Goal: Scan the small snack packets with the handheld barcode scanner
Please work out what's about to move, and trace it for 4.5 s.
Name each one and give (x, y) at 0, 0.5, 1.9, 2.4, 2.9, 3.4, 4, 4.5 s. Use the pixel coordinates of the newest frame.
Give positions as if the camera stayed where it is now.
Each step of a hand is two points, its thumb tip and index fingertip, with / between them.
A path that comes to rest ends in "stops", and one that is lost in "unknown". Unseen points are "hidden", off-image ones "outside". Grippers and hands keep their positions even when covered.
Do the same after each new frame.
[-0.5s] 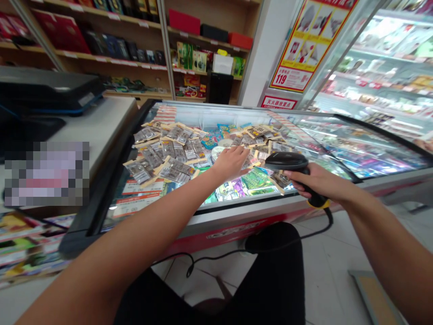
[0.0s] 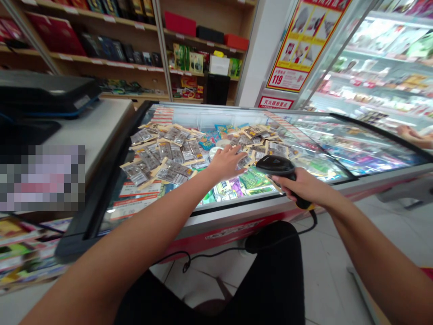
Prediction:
black and yellow barcode scanner: (286, 174) (302, 163) (271, 162) (256, 164) (260, 157) (267, 113) (246, 133) (243, 139)
small brown snack packet: hidden (237, 155) (233, 154) (211, 149) (198, 142) (190, 138) (180, 133) (180, 133)
left hand: (247, 170)/(247, 155) (235, 163)/(226, 158) (231, 146)/(231, 135) (213, 139)/(217, 128) (199, 128)/(199, 117) (199, 131)/(196, 122) (234, 163)/(220, 146) (234, 163)/(218, 146)
right hand: (270, 178)/(287, 193) (292, 158)/(292, 164) (263, 159)/(255, 158) (241, 170)/(253, 181) (248, 155)/(250, 161) (266, 101)/(261, 108) (241, 120)/(238, 133) (236, 126)/(236, 135)

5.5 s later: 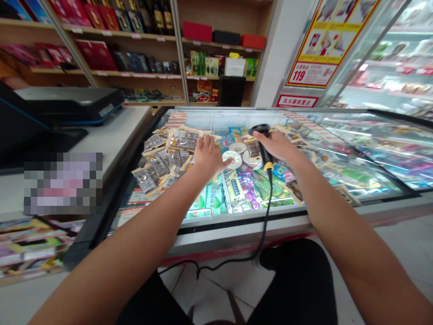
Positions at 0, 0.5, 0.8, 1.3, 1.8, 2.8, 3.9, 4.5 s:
small brown snack packet: (203, 139) (188, 145) (188, 145) (188, 145) (188, 145) (188, 145) hidden hidden
small brown snack packet: hidden (248, 145) (229, 140) (230, 140) (225, 140) (215, 139) hidden hidden
small brown snack packet: hidden hidden hidden hidden hidden (246, 157) (213, 143) (189, 151)
left hand: (232, 159)/(215, 148) (259, 177)/(248, 154) (249, 170)/(235, 150) (250, 169)/(235, 151) unknown
right hand: (253, 134)/(259, 146) (258, 125)/(260, 142) (253, 131)/(253, 147) (254, 128)/(253, 142) (255, 126)/(255, 143) (251, 129)/(251, 147) (253, 154)/(266, 159) (259, 139)/(266, 146)

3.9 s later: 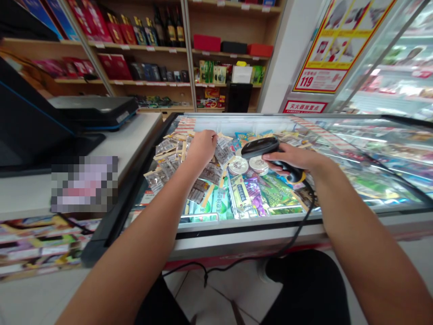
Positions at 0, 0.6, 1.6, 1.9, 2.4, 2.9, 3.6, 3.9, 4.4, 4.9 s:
black and yellow barcode scanner: (271, 153) (274, 150) (276, 151) (277, 152) (278, 152) (278, 145) (270, 150) (269, 151) (286, 142) (280, 137)
small brown snack packet: (222, 149) (199, 157) stops
small brown snack packet: hidden hidden (233, 147) (230, 146) (213, 138) stops
small brown snack packet: hidden hidden hidden hidden hidden (262, 160) (238, 157) (236, 156) (223, 146) (221, 151)
left hand: (215, 138)/(216, 143) (188, 127)/(178, 123) (252, 177)/(242, 158) (252, 177)/(242, 156) (240, 164)/(225, 151) (262, 188)/(264, 166) (272, 203)/(256, 170) (273, 203)/(257, 170) (251, 168)/(231, 158) (264, 186)/(259, 166)
right hand: (261, 160)/(274, 165) (266, 145)/(273, 152) (265, 148)/(275, 162) (266, 148)/(276, 160) (267, 152)/(273, 159) (267, 140)/(269, 148) (256, 155)/(269, 158) (256, 159)/(269, 162) (276, 138)/(283, 146) (272, 132)/(273, 143)

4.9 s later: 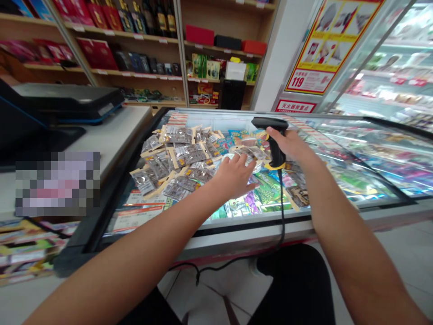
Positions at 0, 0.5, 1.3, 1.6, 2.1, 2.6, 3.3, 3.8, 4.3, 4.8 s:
black and yellow barcode scanner: (273, 135) (262, 147) (265, 147) (266, 147) (266, 147) (257, 152) (256, 150) (258, 147) (258, 145) (261, 142)
small brown snack packet: (245, 153) (238, 153) (236, 152) (236, 151) (235, 151) (236, 155) (236, 153) (233, 151) (230, 150) (221, 149)
left hand: (257, 184)/(252, 164) (252, 183)/(243, 159) (258, 187)/(243, 161) (258, 187)/(243, 160) (258, 188)/(244, 161) (259, 187)/(243, 163) (258, 186)/(240, 162) (259, 186)/(235, 159) (259, 187)/(233, 161) (256, 182)/(229, 155)
right hand: (265, 130)/(266, 141) (251, 144)/(253, 150) (255, 145)/(262, 154) (255, 144)/(263, 155) (255, 144)/(262, 155) (246, 152)/(252, 161) (247, 148)/(250, 158) (248, 144)/(250, 154) (249, 142)/(251, 152) (253, 138)/(253, 146)

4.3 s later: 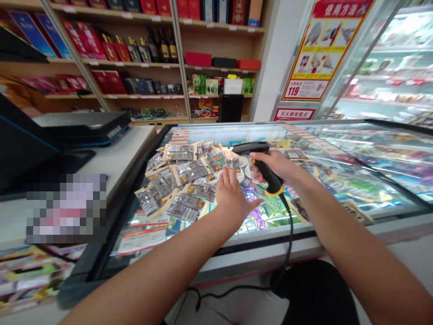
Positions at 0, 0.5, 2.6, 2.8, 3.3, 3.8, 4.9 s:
black and yellow barcode scanner: (259, 159) (262, 155) (274, 143) (299, 148) (310, 175) (287, 169) (299, 181)
small brown snack packet: (232, 163) (223, 163) hidden hidden hidden hidden hidden
small brown snack packet: hidden hidden (238, 164) (224, 157) (219, 155) stops
left hand: (264, 201)/(236, 175) (261, 196)/(232, 169) (266, 199)/(249, 169) (249, 182)/(234, 167) (252, 187)/(244, 166) (275, 222)/(276, 189) (268, 204)/(251, 177)
right hand: (250, 156)/(253, 166) (253, 152)/(254, 159) (266, 132)/(267, 146) (294, 135)/(289, 152) (307, 163)/(296, 179) (278, 159)/(277, 173) (285, 167)/(293, 189)

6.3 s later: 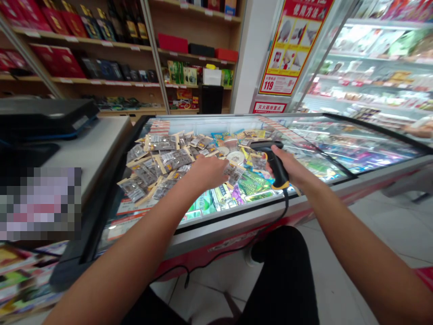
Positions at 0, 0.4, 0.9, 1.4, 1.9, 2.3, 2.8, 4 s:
black and yellow barcode scanner: (272, 158) (269, 172) (269, 171) (266, 165) (279, 176) (286, 171) (300, 179) (283, 179)
small brown snack packet: (233, 172) (231, 165) (220, 156) hidden hidden hidden hidden hidden
small brown snack packet: hidden hidden hidden (252, 168) (239, 168) (237, 167) hidden hidden
left hand: (228, 176)/(224, 169) (232, 175)/(231, 165) (229, 170)/(224, 161) (246, 190)/(254, 175) (237, 179)/(236, 166) (242, 181)/(242, 166) (226, 167)/(222, 161) (233, 160)/(234, 165)
right hand: (270, 145)/(265, 161) (265, 157)/(264, 177) (264, 157)/(260, 175) (262, 154)/(255, 168) (273, 164)/(269, 180) (281, 159)/(279, 177) (289, 168)/(293, 182) (270, 186)/(284, 194)

